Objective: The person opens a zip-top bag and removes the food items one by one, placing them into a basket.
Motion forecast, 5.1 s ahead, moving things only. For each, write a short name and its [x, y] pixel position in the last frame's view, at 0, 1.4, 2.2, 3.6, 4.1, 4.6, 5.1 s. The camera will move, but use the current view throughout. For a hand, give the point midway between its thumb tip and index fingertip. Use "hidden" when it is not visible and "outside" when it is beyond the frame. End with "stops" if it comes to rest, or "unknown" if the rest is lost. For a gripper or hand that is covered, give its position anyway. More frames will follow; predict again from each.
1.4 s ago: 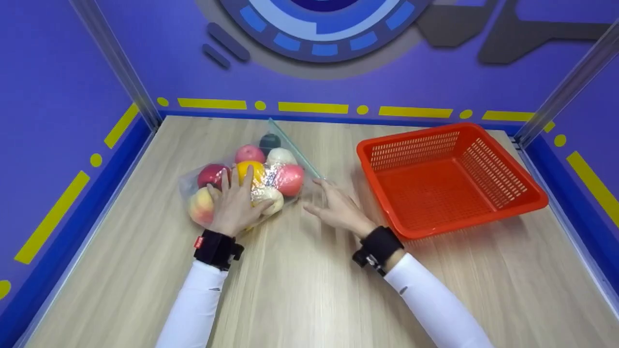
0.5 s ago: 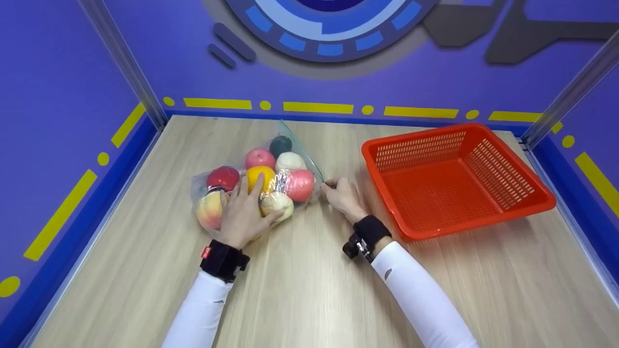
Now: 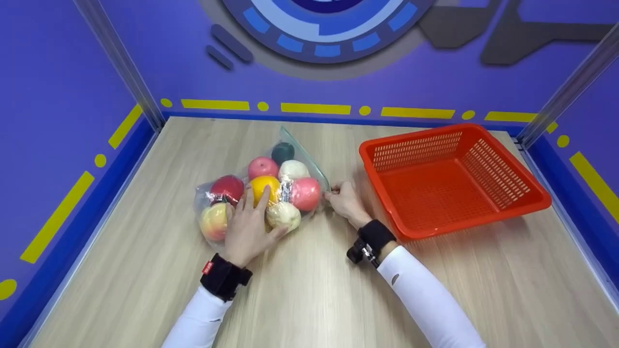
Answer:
clear zip-top bag: [264, 191] [272, 204] [310, 211] [314, 228] [318, 228] [323, 227] [327, 226]
white steamed bun: [294, 172] hidden hidden hidden hidden hidden [311, 207]
red apple: [305, 193] [297, 209] [333, 198] [344, 213] [353, 224] [347, 217] [353, 216]
dark green lime: [282, 153] hidden hidden [264, 185] [273, 185] [274, 176] [291, 189]
pink peach: [262, 169] hidden hidden hidden hidden hidden [305, 184]
left hand: [282, 210] [325, 181] [333, 153] [352, 202] [375, 205] [350, 192] [311, 172]
right hand: [329, 197] [334, 198] [366, 148] [381, 195] [380, 202] [388, 197] [402, 192]

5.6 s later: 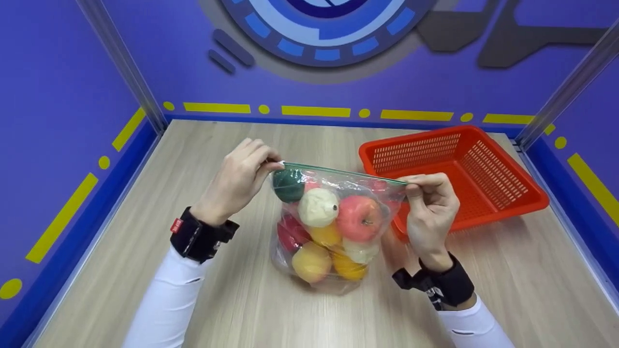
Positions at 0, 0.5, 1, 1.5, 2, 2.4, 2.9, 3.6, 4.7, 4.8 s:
clear zip-top bag: [329, 224] [330, 226] [332, 227] [334, 228] [332, 229] [329, 229] [324, 226] [319, 237] stops
white steamed bun: [318, 207] [323, 210] [324, 210] [327, 213] [327, 219] [326, 222] [327, 231] [323, 236] [313, 232] [316, 227]
red apple: [360, 217] [365, 221] [364, 224] [367, 224] [365, 224] [359, 235] [360, 233] [330, 200] stops
dark green lime: [288, 185] [290, 189] [293, 190] [296, 195] [295, 200] [291, 203] [293, 211] [288, 230] stops
pink peach: [309, 187] [307, 192] [309, 194] [313, 195] [294, 220] [292, 223] [283, 233] hidden [285, 216] [285, 216]
left hand: [285, 167] [267, 173] [304, 174] [302, 175] [305, 170] [304, 165] [300, 156] [304, 184] [297, 193] [295, 191]
right hand: [411, 187] [419, 183] [416, 184] [417, 181] [369, 195] [335, 194] [342, 208] [337, 243] [312, 232] [313, 230]

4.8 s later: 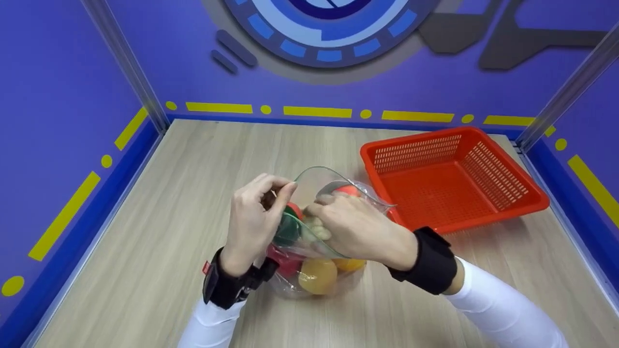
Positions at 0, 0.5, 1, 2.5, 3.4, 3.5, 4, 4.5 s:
white steamed bun: [318, 226] [383, 172] [393, 167] [400, 179] [414, 187] stops
red apple: [346, 195] [346, 195] [346, 195] [346, 195] [346, 195] [346, 195] [329, 196] [327, 195]
right hand: [315, 229] [376, 174] [388, 167] [394, 171] [344, 199] [333, 209] [326, 205] [319, 205]

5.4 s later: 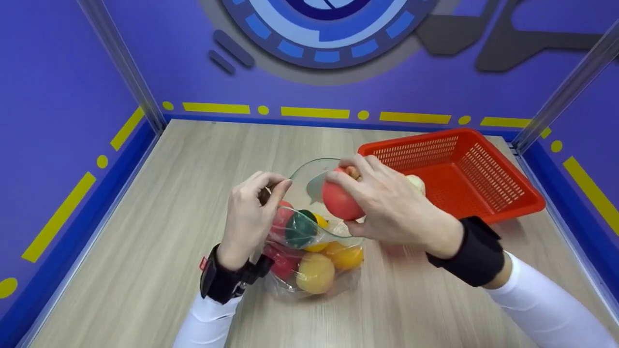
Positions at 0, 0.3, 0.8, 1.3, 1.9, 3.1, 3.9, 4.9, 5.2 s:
red apple: [344, 195] [375, 181] [404, 156] [417, 156] [416, 170] [403, 172] stops
dark green lime: [301, 227] [301, 227] [301, 227] [301, 227] [301, 227] [301, 227] [301, 235] [338, 206] [376, 189]
right hand: [339, 204] [370, 187] [402, 161] [416, 158] [415, 169] [365, 167] [299, 241] [334, 216] [371, 198]

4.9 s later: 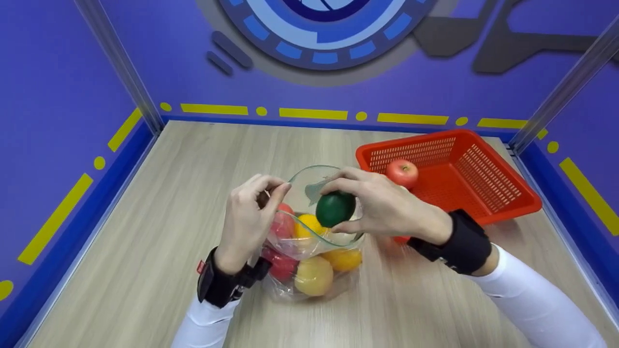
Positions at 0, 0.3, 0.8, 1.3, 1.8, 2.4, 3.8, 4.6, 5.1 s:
dark green lime: [336, 208] [374, 191] [418, 158] [439, 157] [431, 177] [427, 172] [431, 165] stops
right hand: [332, 217] [368, 199] [411, 163] [435, 162] [430, 175] [428, 166] [327, 210] [279, 221] [276, 214]

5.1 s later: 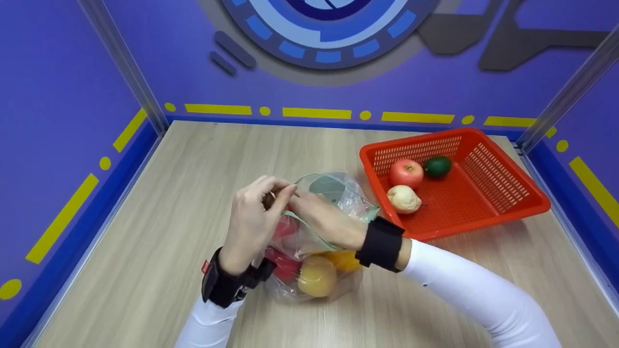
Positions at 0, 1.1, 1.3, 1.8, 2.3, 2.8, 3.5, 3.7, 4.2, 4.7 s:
pink peach: [287, 226] [385, 168] [414, 156] [442, 160] [441, 180] stops
right hand: [279, 214] [385, 172] [413, 158] [443, 162] [441, 183] [434, 184] [413, 166] [393, 170] [328, 207] [315, 220]

